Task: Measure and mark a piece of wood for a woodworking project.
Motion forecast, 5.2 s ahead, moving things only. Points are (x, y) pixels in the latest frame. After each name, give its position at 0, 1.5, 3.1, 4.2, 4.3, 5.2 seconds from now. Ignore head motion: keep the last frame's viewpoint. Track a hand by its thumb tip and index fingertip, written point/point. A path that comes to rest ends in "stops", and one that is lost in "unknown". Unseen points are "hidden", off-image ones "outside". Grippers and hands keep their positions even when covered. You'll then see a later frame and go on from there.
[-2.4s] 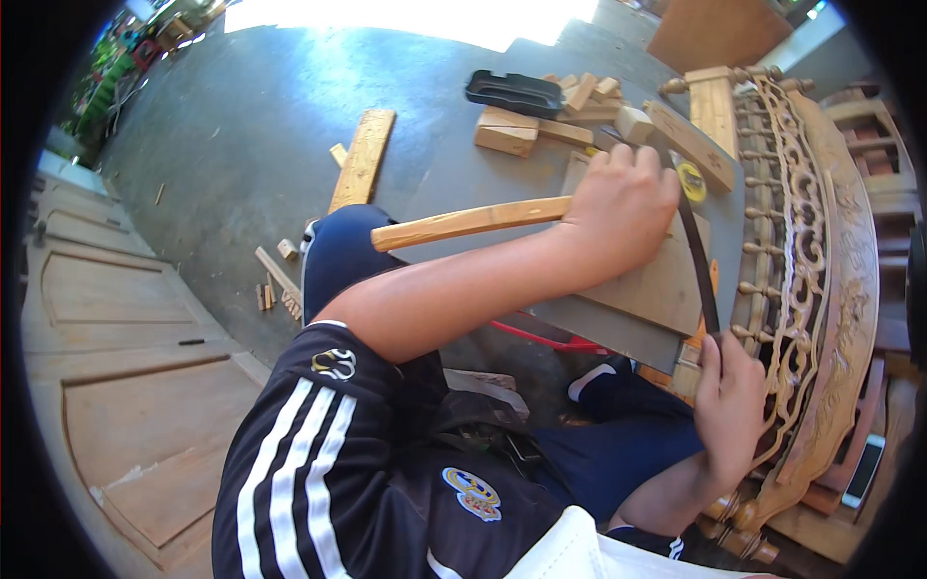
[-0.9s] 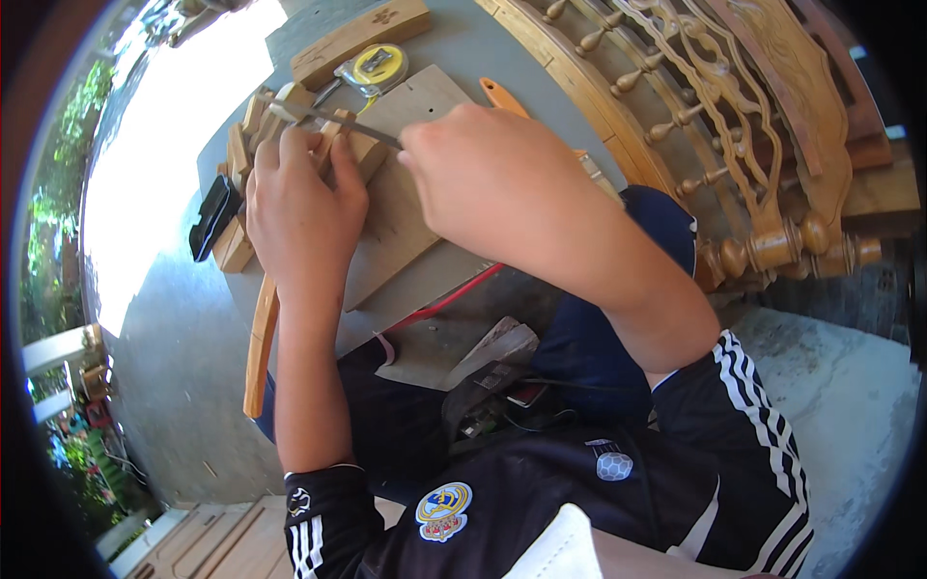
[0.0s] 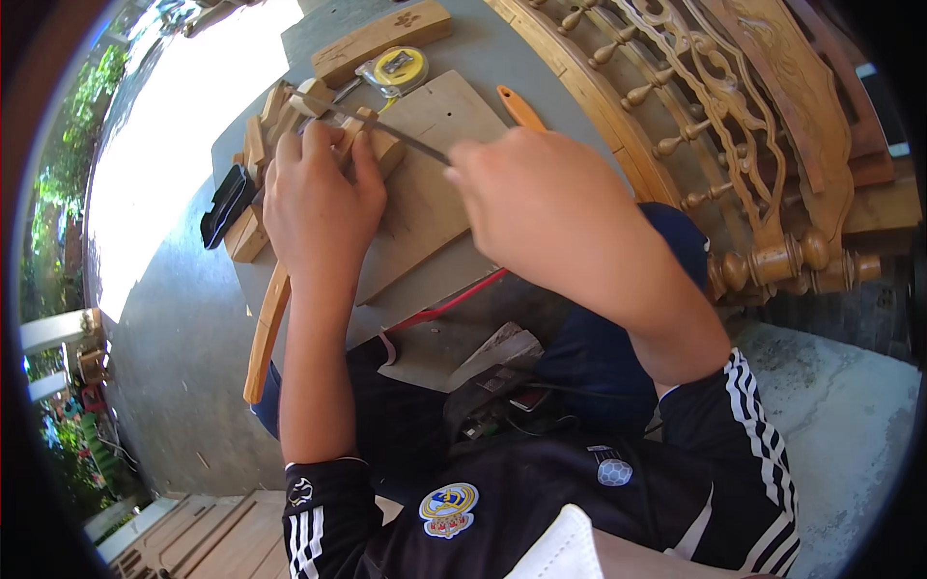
hacksaw blade: (411, 142) (377, 121) (412, 169) (420, 161) (413, 160) (420, 165)
long-handled wooden mallet: (280, 282) (294, 265) (262, 240) (298, 237) (294, 237) (292, 243)
left hand: (359, 139)/(335, 144) (362, 138)/(340, 143) (361, 143)/(343, 138) (410, 172)/(365, 129) (404, 172)/(362, 129) (391, 153)/(371, 145)
right hand: (458, 179)/(484, 187) (444, 170)/(477, 178) (468, 231)/(476, 228) (465, 226)/(467, 210) (457, 217)/(460, 199) (464, 223)/(465, 203)

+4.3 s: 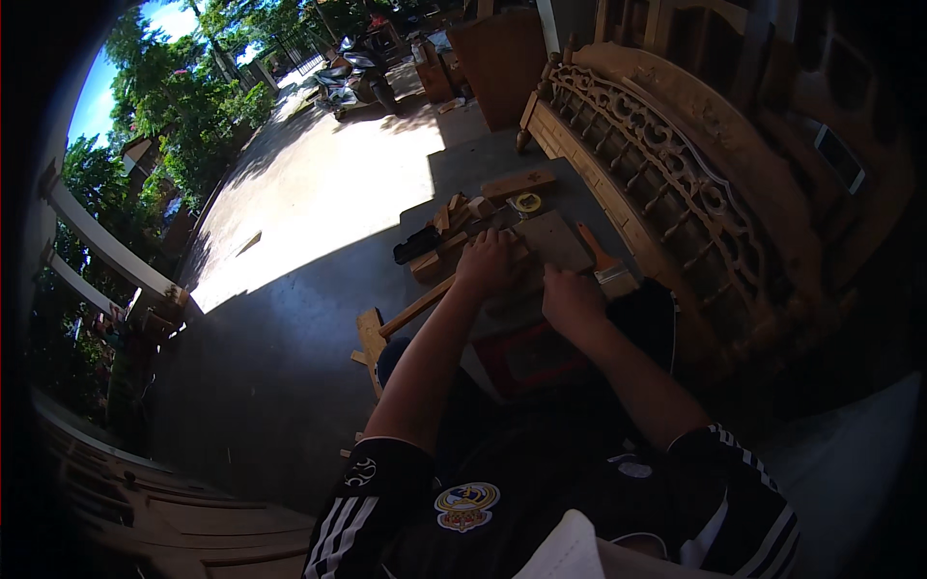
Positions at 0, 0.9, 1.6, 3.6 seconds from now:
hacksaw blade: (532, 252) (535, 254) (544, 277) (543, 244)
long-handled wooden mallet: (440, 289) (443, 287) (439, 291) (489, 288)
left hand: (522, 265)/(502, 236) (520, 248)/(509, 242) (517, 250)/(504, 247) (368, 564)/(381, 541)
right hand: (549, 286)/(552, 279) (553, 289)/(554, 281) (577, 329)/(579, 320) (588, 288)/(590, 281)

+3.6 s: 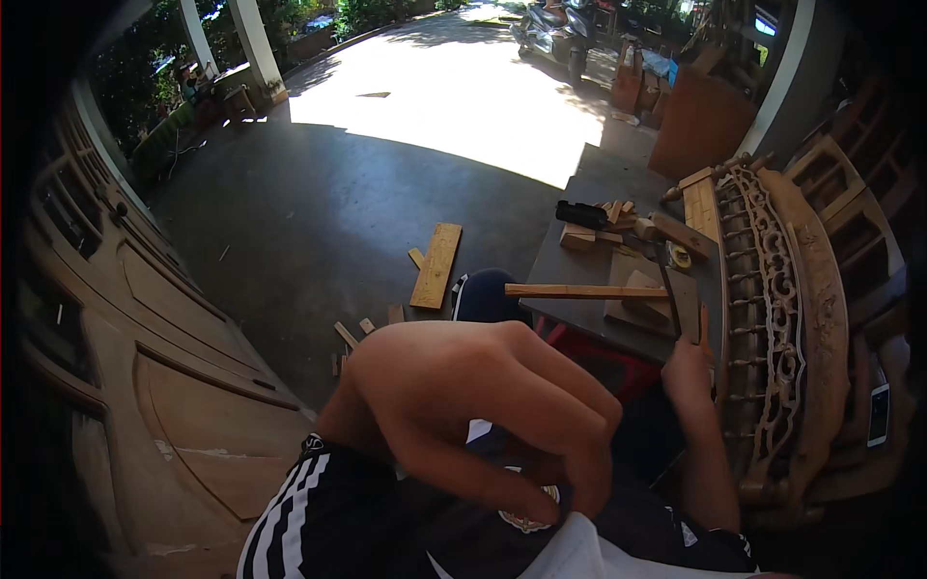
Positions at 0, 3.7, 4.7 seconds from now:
left hand: (543, 536)/(572, 510) (618, 45)/(587, 33) (657, 300)/(653, 293)
right hand: (678, 357)/(681, 352) (658, 371)/(662, 371) (659, 351)/(663, 359)

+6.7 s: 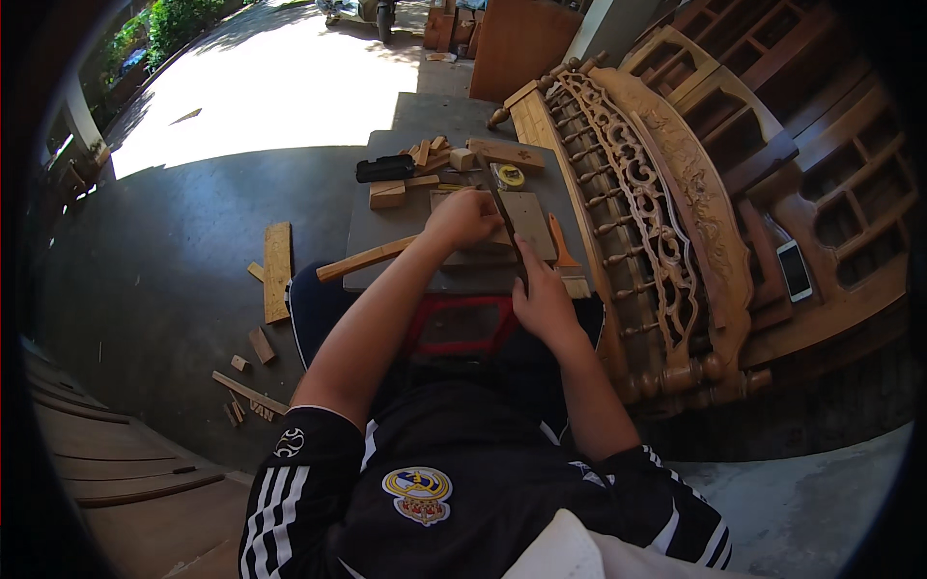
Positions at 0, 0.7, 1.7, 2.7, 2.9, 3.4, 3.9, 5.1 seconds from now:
folded reddish-brown sandpaper: (523, 269) (544, 291) (533, 309) (531, 296) (533, 298) (517, 302) stops
left hand: (499, 220)/(490, 217) (511, 194)/(480, 155) (516, 204)/(510, 170) (508, 204)/(499, 190) (512, 208)/(505, 194) (505, 206)/(501, 194) stops
right hand: (519, 282)/(520, 233) (543, 298)/(544, 275) (519, 352)/(529, 284) (538, 339)/(549, 328) (534, 343)/(542, 329) (516, 347)/(515, 331) (516, 338)/(510, 327) (518, 337)/(505, 323)

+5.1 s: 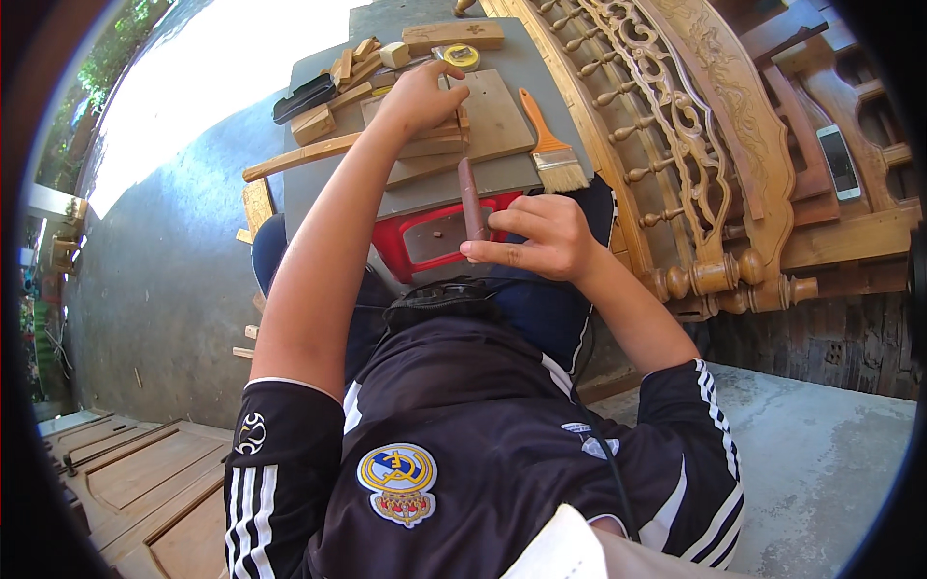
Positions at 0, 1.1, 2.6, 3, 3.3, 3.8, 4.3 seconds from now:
hacksaw blade: (459, 130) (458, 131) (456, 138) (467, 123) (470, 120) (443, 88) (472, 112)
folded reddish-brown sandpaper: (472, 206) (462, 209) (458, 217) (498, 166) (496, 152) (507, 160) (518, 168)
long-handled wooden mallet: (348, 143) (348, 143) (348, 143) (357, 171) (359, 178) (351, 164) (356, 165)
left hand: (459, 91)/(457, 78) (466, 96)/(460, 83) (460, 94)/(456, 77) (443, 79)/(425, 71) (443, 87)/(418, 61) (446, 116)/(435, 113) (449, 116)/(437, 112)
right hand: (492, 254)/(462, 246) (478, 228)/(457, 197) (477, 223)/(454, 201) (507, 194)/(496, 147) (498, 168)/(496, 152) (497, 173)/(476, 119) (526, 186)/(520, 137)

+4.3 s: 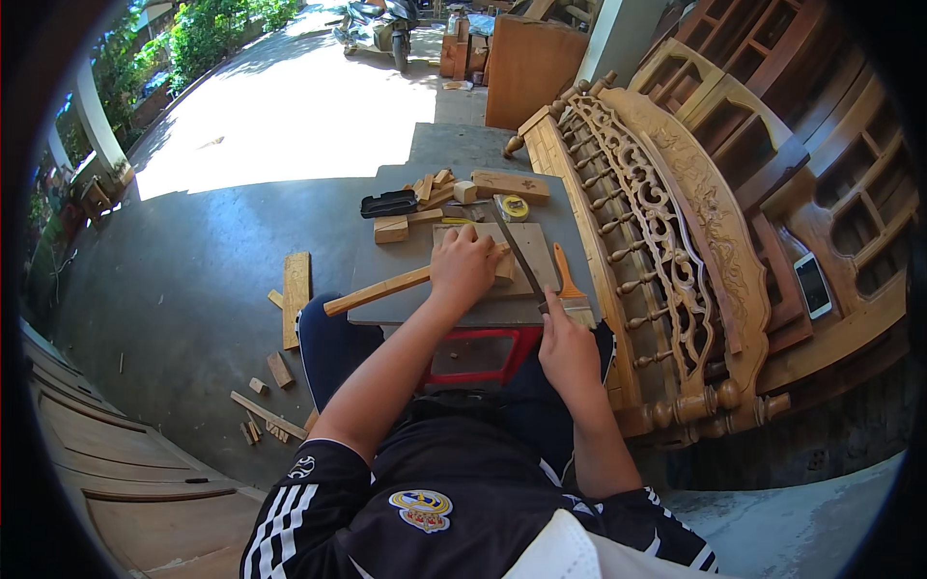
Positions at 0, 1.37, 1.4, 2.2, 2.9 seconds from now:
hacksaw blade: (519, 256) (465, 243) (462, 244) (476, 269) (482, 263)
folded reddish-brown sandpaper: (545, 307) (516, 323) (516, 323) (576, 307) (547, 310)
long-handled wooden mallet: (420, 275) (399, 262) stops
left hand: (497, 254)/(488, 249) (494, 279)/(496, 276) (493, 281)/(496, 277) (498, 286)/(500, 276) (516, 318)/(516, 304)
right hand: (548, 322)/(551, 282) (520, 319)/(514, 303) (523, 319)/(517, 303) (597, 317)/(555, 297) (565, 314)/(515, 305)

